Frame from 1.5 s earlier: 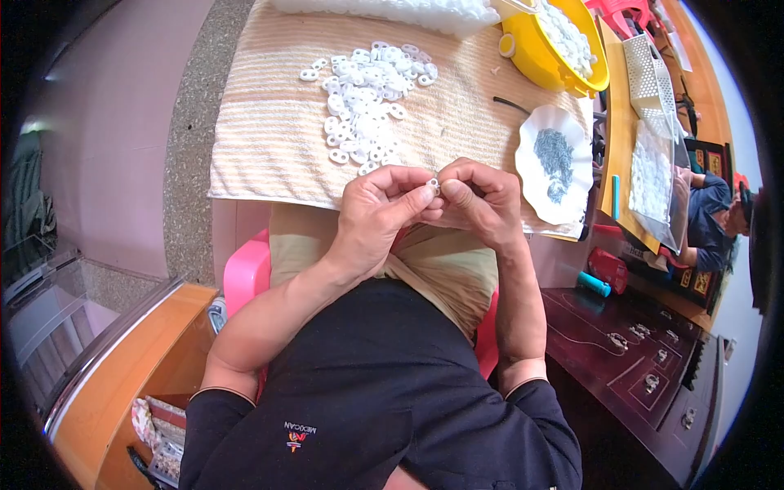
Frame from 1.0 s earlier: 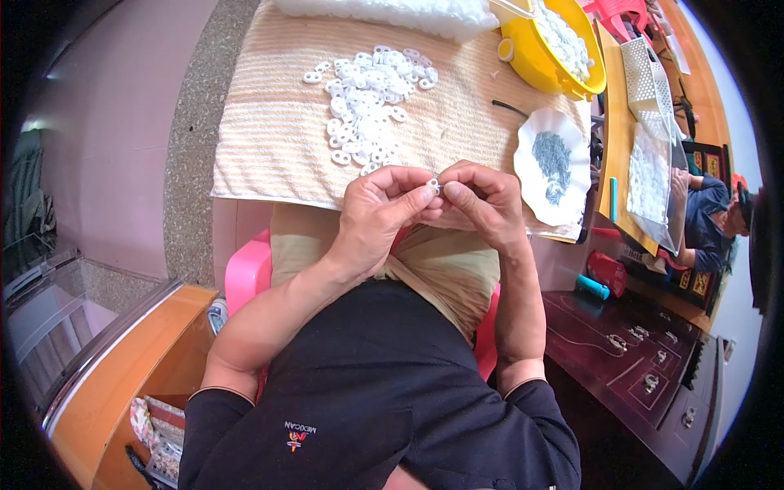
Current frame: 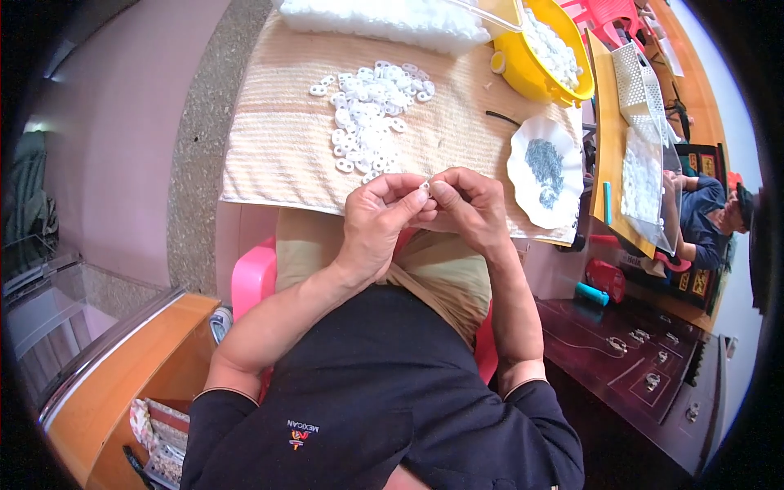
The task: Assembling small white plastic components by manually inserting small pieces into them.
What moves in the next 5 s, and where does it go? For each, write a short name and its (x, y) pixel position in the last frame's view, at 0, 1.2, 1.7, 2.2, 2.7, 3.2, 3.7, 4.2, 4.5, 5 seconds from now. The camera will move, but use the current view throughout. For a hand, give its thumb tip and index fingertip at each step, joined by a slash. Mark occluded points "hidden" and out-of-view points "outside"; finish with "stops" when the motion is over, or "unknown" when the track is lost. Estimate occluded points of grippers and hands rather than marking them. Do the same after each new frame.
white oval plastic shell: hidden hidden hidden (444, 163) (447, 170) (452, 183) (449, 186) (445, 189) stops
right hand: (435, 186)/(431, 187) (404, 132)/(409, 121) (449, 153)/(447, 147) (454, 176)/(450, 168) (456, 182)/(452, 161) (452, 193)/(449, 169) (450, 198)/(445, 173) (448, 201)/(441, 175) stops

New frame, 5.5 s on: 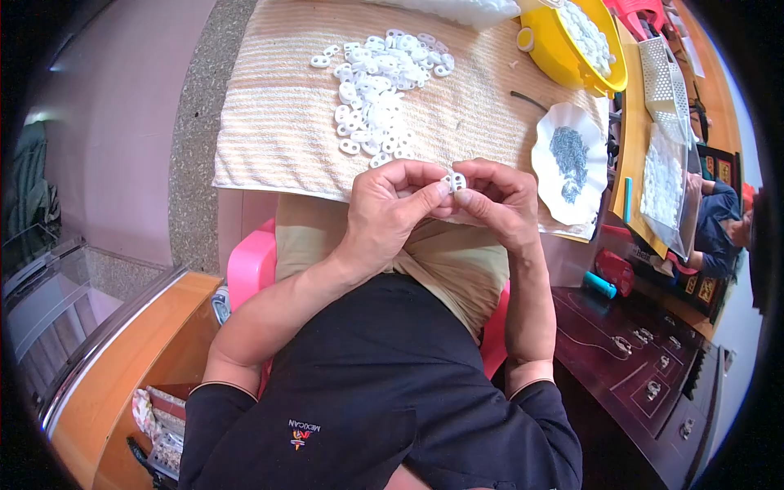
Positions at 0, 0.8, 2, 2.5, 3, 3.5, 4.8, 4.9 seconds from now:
small white plastic piece: (448, 183) (454, 187) (459, 206) (458, 202) (458, 205) (458, 197) hidden hidden
white oval plastic shell: (458, 181) (465, 187) (464, 208) (464, 203) (465, 206) (465, 198) hidden hidden
left hand: (441, 183)/(447, 176) (446, 190)/(448, 178) (453, 208)/(440, 210) (448, 203)/(441, 203) (448, 209)/(439, 209) (442, 190)/(447, 194) (447, 191)/(447, 189) (448, 193)/(448, 190)
right hand: (461, 194)/(454, 168) (465, 198)/(459, 170) (459, 219)/(456, 193) (456, 223)/(456, 186) (452, 227)/(456, 190) (456, 219)/(462, 180) (464, 128)/(461, 119) (464, 126)/(463, 120)

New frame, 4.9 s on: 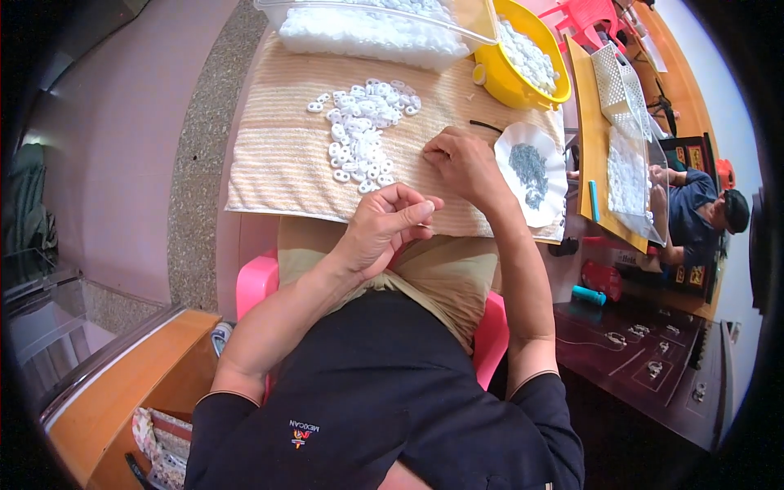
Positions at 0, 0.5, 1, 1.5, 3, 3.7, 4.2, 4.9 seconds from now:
small white plastic piece: hidden hidden hidden hidden hidden hidden (392, 147) (414, 169)
left hand: (423, 206)/(422, 204) (428, 208)/(427, 206) (371, 152)/(367, 145) (373, 149)/(363, 142) (372, 160)/(374, 149) (380, 168)/(385, 160) (388, 160)/(383, 155) (412, 172)/(410, 166)
right hand: (433, 155)/(432, 150) (446, 166)/(448, 160) (452, 170)/(451, 162) (444, 176)/(445, 169) (446, 175)/(446, 169) (442, 176)/(442, 170) (441, 175)/(440, 170) (438, 176)/(435, 172)

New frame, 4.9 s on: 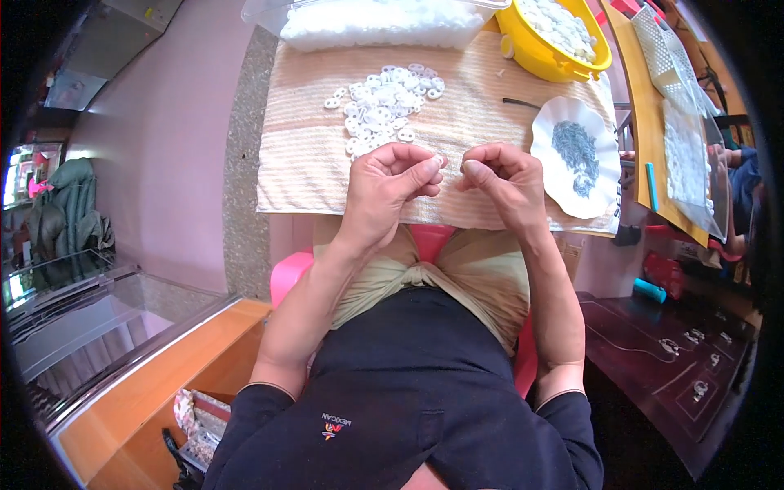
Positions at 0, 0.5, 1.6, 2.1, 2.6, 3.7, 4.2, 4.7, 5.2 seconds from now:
small white plastic piece: (439, 159) (446, 171) (443, 178) stops
left hand: (435, 163)/(434, 156) (438, 175)/(441, 163) (437, 180)/(438, 174) unknown
right hand: (469, 164)/(466, 160) (462, 176)/(460, 171) (458, 186)/(454, 180) (461, 181)/(455, 176) (459, 181)/(455, 177) (458, 178)/(454, 179) stops

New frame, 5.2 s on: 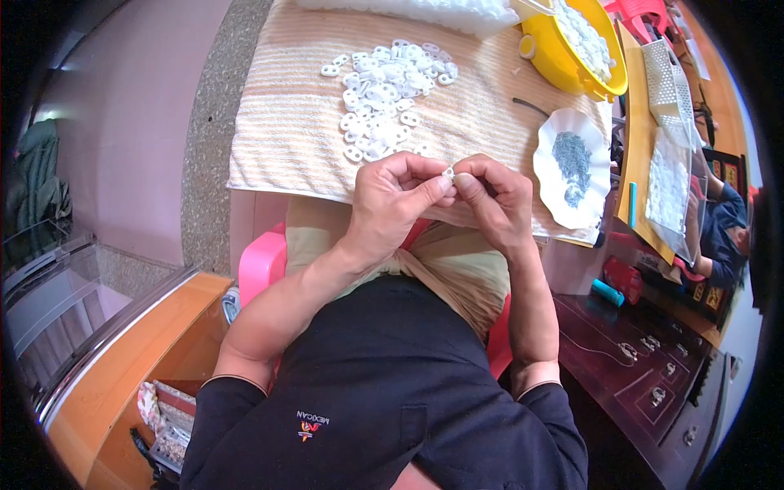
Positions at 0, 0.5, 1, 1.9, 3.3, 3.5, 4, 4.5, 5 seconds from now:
thin metal pin: hidden (463, 173) (461, 169) (448, 159) hidden hidden (450, 167) stops
small white plastic piece: (448, 174) (452, 173) (449, 170) (437, 162) (435, 161) (437, 164) (441, 168) stops
white oval plastic shell: hidden hidden hidden (410, 119) (447, 170) (453, 169) (465, 165) stops
left hand: (447, 179)/(447, 169) (447, 177)/(447, 166) (443, 175)/(444, 166) (430, 168)/(428, 156) (429, 166)/(428, 156) (429, 166)/(428, 156) (434, 171)/(433, 161) stops
right hand: (461, 177)/(457, 179) (479, 174)/(468, 164) (487, 161)/(479, 154) (424, 131)/(432, 122) (451, 184)/(439, 158) (453, 181)/(445, 154) (463, 179)/(458, 148) stops

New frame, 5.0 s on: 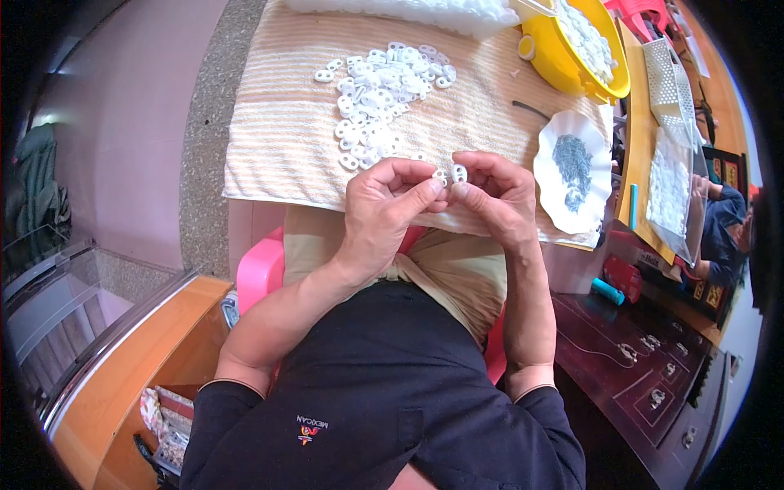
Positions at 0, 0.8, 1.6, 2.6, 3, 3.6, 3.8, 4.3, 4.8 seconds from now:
small white plastic piece: (440, 176) (443, 179) (445, 180) (452, 191) (455, 199) (453, 195) (455, 197) (614, 56) hidden
white oval plastic shell: (459, 174) (456, 178) (455, 180) (460, 190) (460, 200) (459, 196) (459, 197) (617, 56) hidden
left hand: (435, 183)/(433, 171) (438, 183)/(438, 175) (440, 184)/(441, 176) (443, 190)/(440, 186) (446, 199)/(444, 199) (445, 195)/(444, 194) (443, 190)/(446, 191) (447, 191)/(452, 192) (477, 243)/(477, 237)
right hand: (459, 189)/(455, 159) (456, 192)/(451, 162) (455, 195)/(449, 164) (456, 207)/(453, 175) (453, 217)/(453, 184) (453, 213)/(450, 184) (455, 213)/(454, 183) (607, 65)/(616, 53) (454, 145)/(453, 124)

